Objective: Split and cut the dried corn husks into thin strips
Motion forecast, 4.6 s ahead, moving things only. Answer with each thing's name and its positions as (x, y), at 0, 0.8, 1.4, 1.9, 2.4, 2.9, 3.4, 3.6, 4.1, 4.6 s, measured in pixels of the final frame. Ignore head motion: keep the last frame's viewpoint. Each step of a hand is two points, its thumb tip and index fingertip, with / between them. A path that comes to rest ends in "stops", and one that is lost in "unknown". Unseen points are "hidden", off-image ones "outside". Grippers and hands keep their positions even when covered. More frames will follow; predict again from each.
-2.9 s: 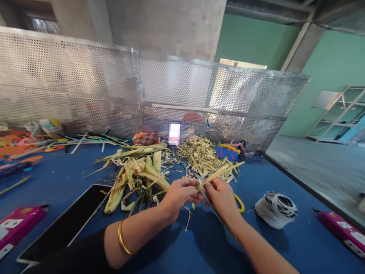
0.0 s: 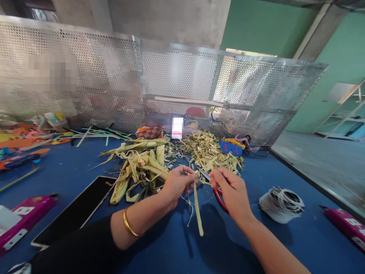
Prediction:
bunch of thin corn husk strips: (196, 181) (200, 185) (207, 198) (212, 212) (215, 206) (201, 181) (196, 177) (194, 178) stops
left hand: (201, 174)/(193, 174) (203, 183)/(199, 181) (208, 203)/(207, 200) (217, 220)/(212, 217) (222, 214)/(214, 217) (205, 179)/(203, 185) (197, 172)/(197, 177) (197, 173)/(197, 178) (200, 172)/(198, 176) (196, 172)/(195, 175)
right hand: (215, 171)/(212, 180) (205, 180)/(207, 189) (207, 184)/(209, 189) (213, 170)/(214, 178) (215, 167)/(215, 174) (208, 177)/(207, 180) (209, 183)/(200, 180) (194, 194)/(183, 186) (193, 193)/(190, 196) (190, 203)/(187, 211)

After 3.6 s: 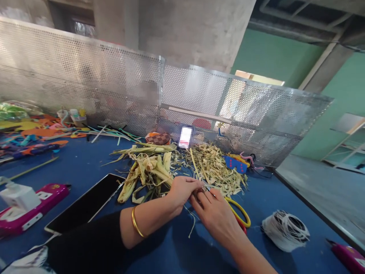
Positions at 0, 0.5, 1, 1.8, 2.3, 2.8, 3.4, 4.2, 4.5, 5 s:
bunch of thin corn husk strips: (200, 188) (200, 187) (199, 186) (199, 185) (203, 191) (209, 197) (210, 203) (206, 187) (205, 191) (211, 206)
left hand: (204, 184)/(203, 188) (207, 183)/(204, 187) (203, 183)/(202, 185) (203, 179)/(201, 184) (204, 185)/(203, 188) (216, 196)/(210, 202) (215, 206)/(210, 214) (208, 184)/(207, 194) (207, 187)/(205, 191) (214, 213)/(208, 225)
right hand: (200, 204)/(189, 194) (198, 203)/(195, 205) (194, 213)/(191, 220) (191, 214)/(187, 214) (207, 196)/(208, 205) (213, 186)/(214, 194) (214, 189)/(213, 192) (219, 188)/(217, 197) (207, 200)/(212, 212) (211, 191)/(210, 192)

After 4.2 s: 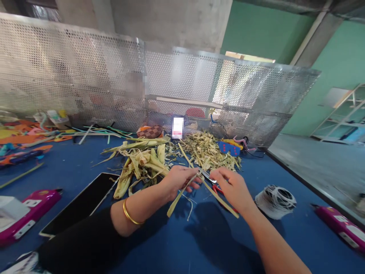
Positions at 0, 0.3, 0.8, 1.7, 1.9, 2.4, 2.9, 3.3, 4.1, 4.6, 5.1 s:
bunch of thin corn husk strips: (200, 174) (198, 177) (205, 190) (191, 172) (190, 169) (199, 176) (203, 178) (204, 177) (206, 179) (204, 176) (202, 175)
left hand: (201, 171)/(201, 180) (201, 173)/(198, 177) (209, 196)/(203, 207) (189, 166)/(196, 169) (188, 163)/(194, 167) (202, 166)/(201, 179) (205, 174)/(207, 178) (208, 182)/(207, 179) (205, 184)/(205, 188) (205, 184)/(204, 179) (200, 172)/(197, 175)
right hand: (211, 172)/(210, 181) (201, 185)/(207, 196) (204, 177)/(204, 177) (196, 184)/(196, 188) (196, 185)/(194, 182) (205, 177)/(203, 179) (203, 174)/(206, 182) (204, 173)/(206, 180) (210, 174)/(206, 178) (207, 175)/(207, 182) (230, 193)/(213, 179)

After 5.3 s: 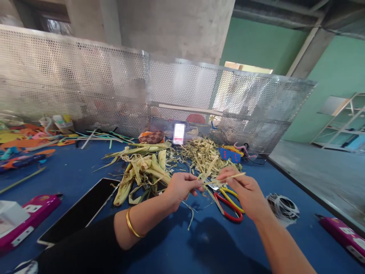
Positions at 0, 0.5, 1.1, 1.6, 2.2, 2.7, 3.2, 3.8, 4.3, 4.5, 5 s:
bunch of thin corn husk strips: (204, 182) (204, 181) (204, 184) (205, 190) (212, 212) (206, 194) (201, 186) (197, 183) (197, 181) (196, 180) (198, 176)
left hand: (204, 183)/(200, 185) (202, 186)/(201, 187) (202, 188)/(202, 189) (202, 199)/(204, 204) (211, 221)/(211, 228) (211, 194)/(204, 203) (204, 188)/(203, 194) (208, 181)/(201, 186) (202, 177)/(200, 180) (200, 176)/(199, 179) (201, 171)/(199, 180)
right hand: (225, 178)/(218, 181) (209, 186)/(213, 197) (208, 190)/(213, 201) (204, 190)/(208, 198) (212, 175)/(217, 186) (214, 178)/(211, 177) (213, 181)/(207, 179) (196, 193)/(191, 189) (191, 206)/(187, 201) (186, 214)/(183, 208) (203, 186)/(206, 194)

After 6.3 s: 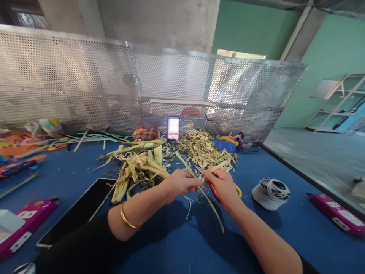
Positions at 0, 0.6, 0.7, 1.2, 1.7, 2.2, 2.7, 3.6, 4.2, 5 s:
bunch of thin corn husk strips: (199, 183) (204, 195) (205, 195) (192, 177) (195, 174) (193, 169) (198, 172) (166, 152) (199, 169) (199, 182)
left hand: (204, 183)/(202, 189) (210, 200)/(208, 208) (210, 201)/(205, 210) (199, 171)/(200, 174) (200, 173)/(201, 171) (194, 166)/(198, 167) (198, 173)/(198, 175) (172, 150)/(171, 151) (201, 174)/(203, 169) (205, 180)/(202, 185)
right hand: (204, 169)/(205, 180) (202, 176)/(208, 186) (202, 175)/(207, 185) (196, 189)/(185, 183) (198, 192)/(190, 196) (198, 187)/(192, 178) (198, 178)/(200, 188) unknown

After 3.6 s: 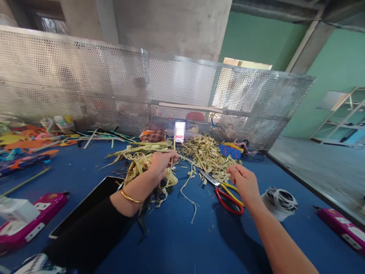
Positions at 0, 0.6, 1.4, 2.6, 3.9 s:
bunch of thin corn husk strips: (174, 155) (206, 173) (205, 186) (194, 178) (204, 181)
left hand: (179, 152)/(178, 153) (209, 178)/(210, 173) (212, 184)/(209, 189) (196, 171)/(199, 176) (208, 178)/(208, 183)

